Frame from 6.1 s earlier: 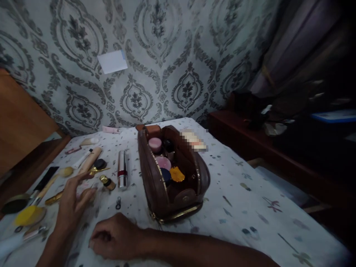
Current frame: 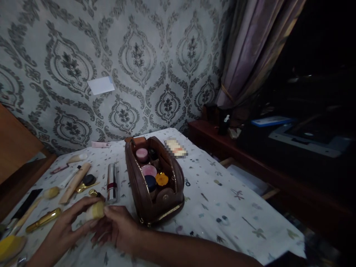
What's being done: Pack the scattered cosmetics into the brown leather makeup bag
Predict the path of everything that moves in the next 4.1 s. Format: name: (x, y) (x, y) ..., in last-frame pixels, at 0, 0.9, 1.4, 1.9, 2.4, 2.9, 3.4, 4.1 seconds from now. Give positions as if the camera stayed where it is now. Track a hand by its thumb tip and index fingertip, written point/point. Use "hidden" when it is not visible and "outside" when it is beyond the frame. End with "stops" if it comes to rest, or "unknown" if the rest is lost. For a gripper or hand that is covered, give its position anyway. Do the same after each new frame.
small jar with pale yellow lid: (96, 211) (103, 199) (98, 210) (96, 209) (94, 211) (95, 211) (97, 210) (101, 201)
right hand: (108, 206)/(94, 219) (110, 195)/(100, 204) (105, 201)/(101, 205) (102, 206)/(100, 207) (102, 206)/(100, 206) (102, 208)/(103, 203) (108, 203)/(100, 209) (106, 205)/(96, 215)

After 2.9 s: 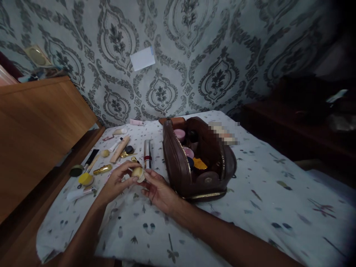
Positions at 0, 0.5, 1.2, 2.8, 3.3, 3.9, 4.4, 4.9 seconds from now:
small jar with pale yellow lid: (139, 174) (141, 174) (143, 168) (202, 146) (201, 150) (202, 152) (194, 145) (183, 142)
left hand: (138, 176)/(141, 166) (137, 175)/(142, 164) (137, 169)/(141, 158) (199, 147)/(203, 146) (196, 149)/(202, 147) (197, 151)/(200, 149) (192, 146)/(193, 144) (180, 142)/(182, 139)
right hand: (145, 173)/(144, 170) (149, 171)/(142, 174) (148, 172)/(139, 177) unknown

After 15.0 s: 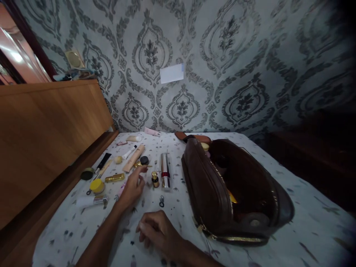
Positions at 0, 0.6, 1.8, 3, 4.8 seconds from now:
left hand: (142, 179)/(148, 166) (137, 167)/(144, 155) (138, 159)/(138, 158) (161, 140)/(161, 134) (127, 145)/(125, 141)
right hand: (139, 222)/(139, 235) (137, 226)/(140, 238) (135, 229)/(142, 240) unknown

